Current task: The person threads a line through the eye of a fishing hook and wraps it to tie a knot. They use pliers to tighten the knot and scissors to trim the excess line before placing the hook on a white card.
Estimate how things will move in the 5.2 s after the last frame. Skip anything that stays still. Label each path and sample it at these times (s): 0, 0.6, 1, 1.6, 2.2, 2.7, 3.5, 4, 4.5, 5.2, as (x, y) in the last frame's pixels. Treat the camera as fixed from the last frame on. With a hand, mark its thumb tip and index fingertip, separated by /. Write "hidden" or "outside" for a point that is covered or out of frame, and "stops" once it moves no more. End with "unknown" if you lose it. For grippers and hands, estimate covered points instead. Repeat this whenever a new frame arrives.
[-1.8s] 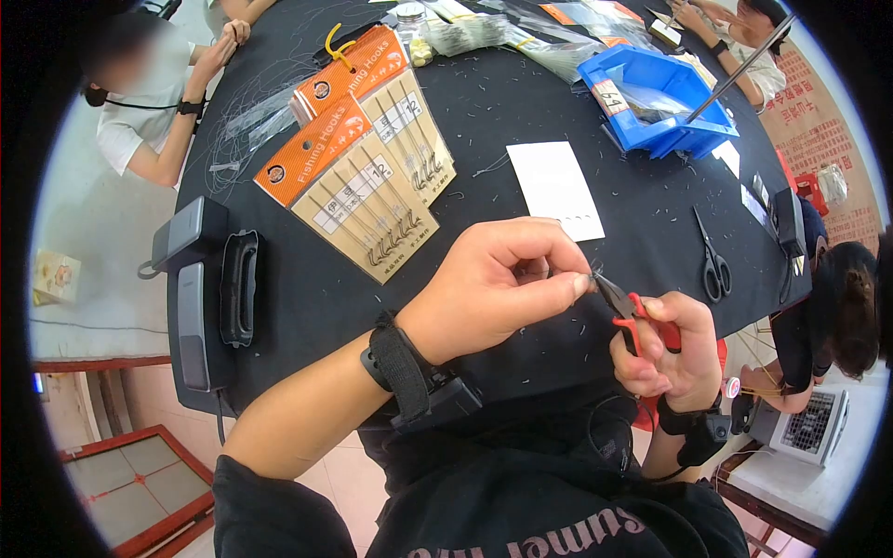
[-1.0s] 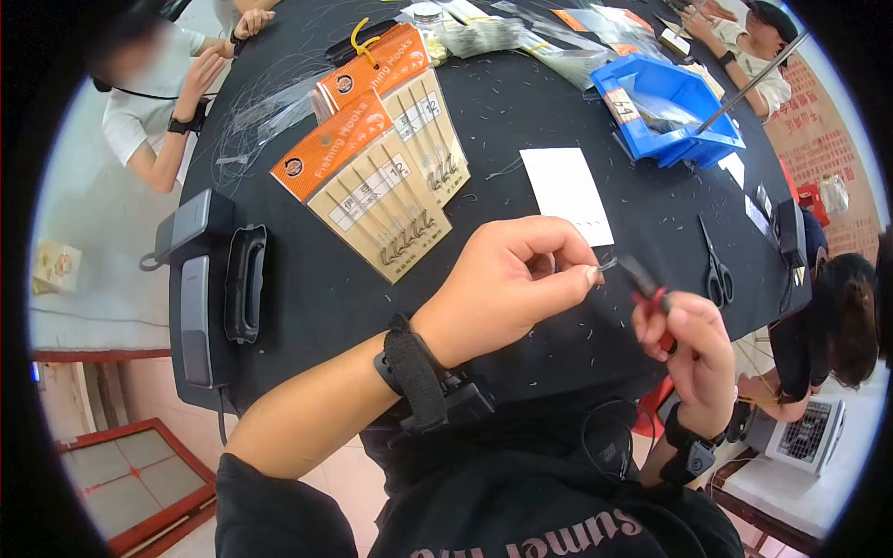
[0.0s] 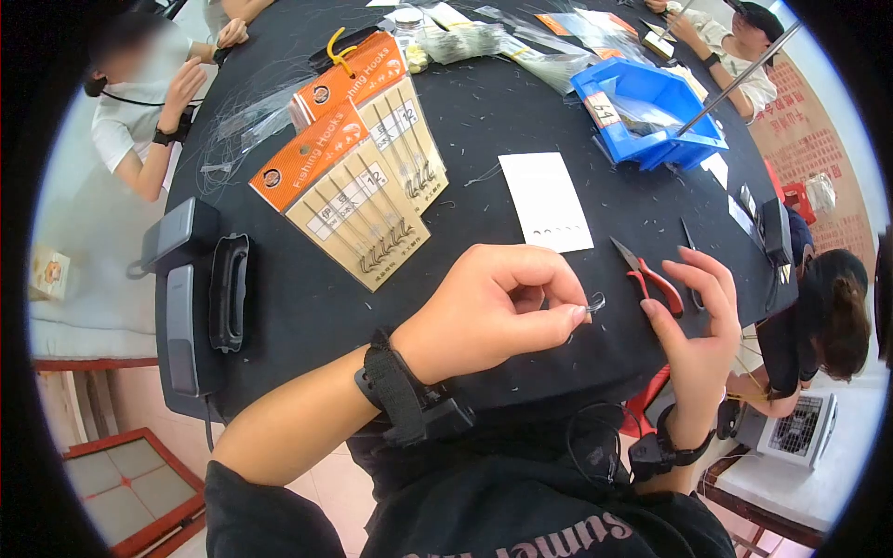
black scissors: (692, 247) (692, 247) (692, 247) (692, 247) (700, 267) (736, 283) (649, 330) (616, 336) stops
fishing hooks with line: (594, 304) (590, 325) (587, 323) (588, 314) (582, 295) (578, 280) (579, 275) (584, 280) stops
left hand: (573, 316)/(572, 318) (573, 331)/(572, 331) (570, 329)/(568, 326) (569, 322)/(564, 321) (564, 307)/(557, 309) (554, 290)/(554, 293) (556, 288)/(557, 288) (557, 293)/(558, 291) (563, 300)/(560, 297) (564, 303)/(561, 300)
right hand: (645, 306)/(665, 279) (598, 333)/(611, 307) (603, 332)/(609, 312) (622, 320)/(630, 308) (702, 295)/(716, 284) (741, 300)/(716, 296) (611, 365)/(638, 348) (592, 362)/(627, 352) (594, 359)/(627, 348) (599, 362)/(629, 351)

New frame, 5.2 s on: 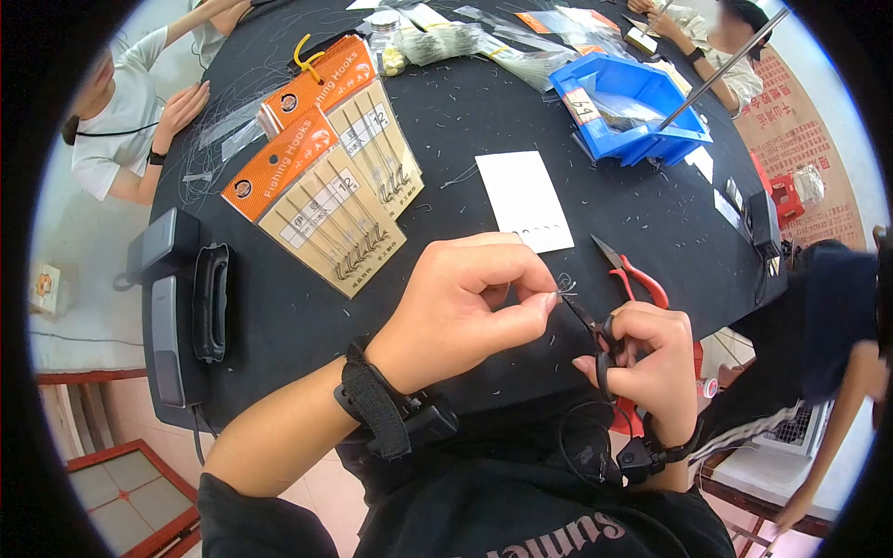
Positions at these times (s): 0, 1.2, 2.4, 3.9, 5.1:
black scissors: (596, 332) (611, 339) (596, 328) (594, 327) (665, 313)
left hand: (542, 305)/(539, 302) (536, 293)/(535, 292) (546, 312)/(543, 308) (545, 309)/(543, 305) (535, 289)/(528, 290)
right hand: (583, 363)/(613, 352) (583, 355)/(617, 340) (587, 364)/(621, 344) (588, 356)/(620, 350) (614, 351)/(641, 335)

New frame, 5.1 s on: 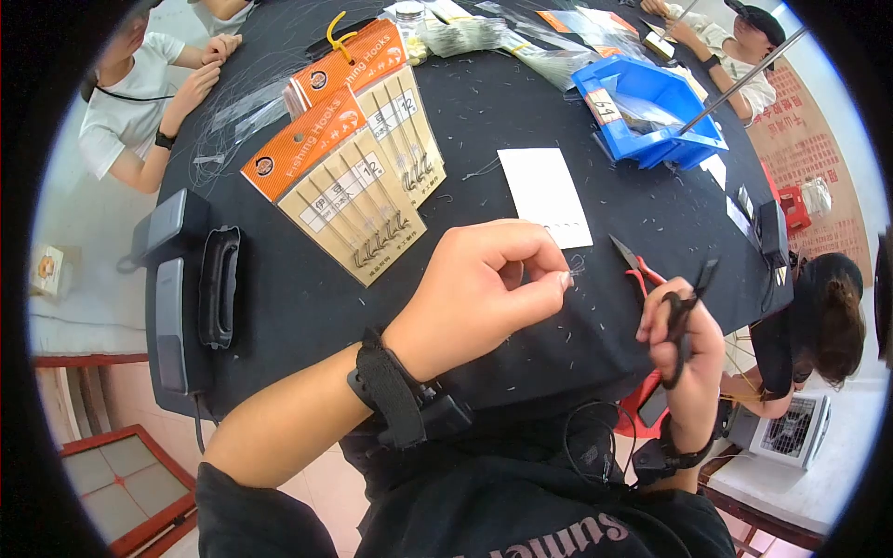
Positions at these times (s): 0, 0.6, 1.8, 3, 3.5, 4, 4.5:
black scissors: (685, 312) (623, 322) (612, 326) (713, 274) (705, 270) (690, 359) (627, 371)
fishing hooks with line: (575, 271) (587, 283) hidden (572, 253) (578, 266) (593, 300) (590, 318)
right hand: (633, 349)/(657, 335) (606, 347)/(635, 332) (605, 350)/(635, 340) (693, 288)/(703, 286) (688, 294)/(695, 289) (625, 334)/(644, 303) (590, 346)/(599, 330)

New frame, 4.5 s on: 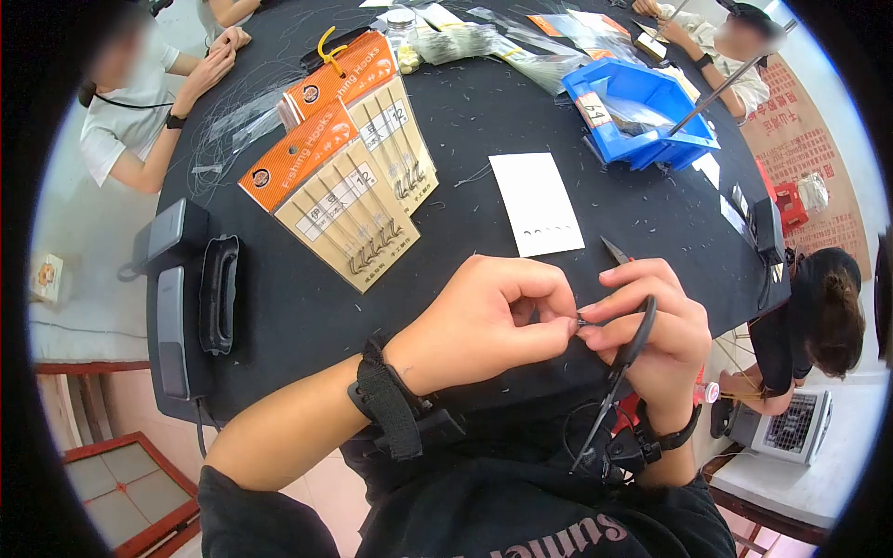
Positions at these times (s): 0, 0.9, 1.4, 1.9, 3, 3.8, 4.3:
black scissors: (618, 371) (641, 379) (638, 372) (655, 374) (642, 332) (592, 358) (579, 341)
fishing hooks with line: (580, 319) (581, 321) (584, 321) (591, 324) (587, 295) (579, 287) (567, 277)
left hand: (565, 331)/(562, 333) (566, 330)/(563, 332) (571, 327)/(562, 331) (581, 334)/(579, 339) (558, 310)/(563, 305) (556, 301)/(554, 297) (553, 287)/(548, 289)
right hand: (581, 347)/(589, 331) (606, 349)/(615, 333) (587, 338)/(597, 323) (591, 339)/(607, 325) (606, 353)/(640, 342) (563, 382)/(595, 363) (567, 367)/(598, 352)

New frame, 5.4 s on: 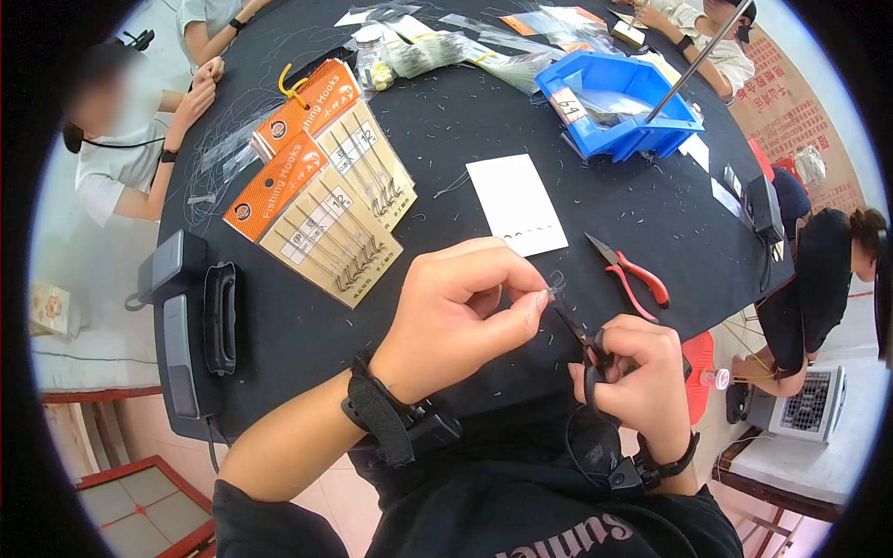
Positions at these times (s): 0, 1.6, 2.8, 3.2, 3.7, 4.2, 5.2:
black scissors: (587, 343) (588, 341) (718, 287) (719, 263) (701, 261) (692, 249) (696, 232)
fishing hooks with line: (554, 285) hidden (552, 286) (557, 294) (566, 313) (558, 299) (549, 290)
right hand: (578, 373)/(602, 364) (578, 363)/(606, 359) (668, 289)/(667, 286) (698, 271)/(712, 277) (689, 283)/(711, 290) (677, 273)/(704, 280) (686, 249)/(708, 244)

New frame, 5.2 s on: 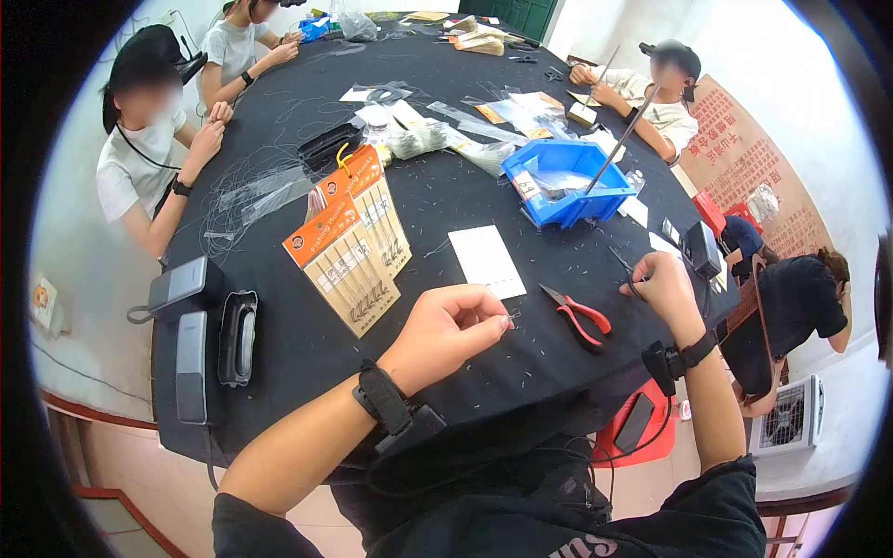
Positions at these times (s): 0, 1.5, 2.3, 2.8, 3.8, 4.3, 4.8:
black scissors: (632, 275) (619, 259) (625, 262) (608, 255) (598, 245) stops
fishing hooks with line: (513, 318) (511, 312) (506, 305) (504, 303) (490, 283) stops
left hand: (501, 325)/(500, 326) (501, 319)/(498, 322) (494, 314)/(494, 317) (493, 309)/(492, 314) (478, 290)/(480, 293) stops
right hand: (625, 290)/(644, 283) (614, 275)/(627, 272) (615, 270)/(618, 255) (613, 272)/(615, 264) (500, 288)/(492, 267) stops

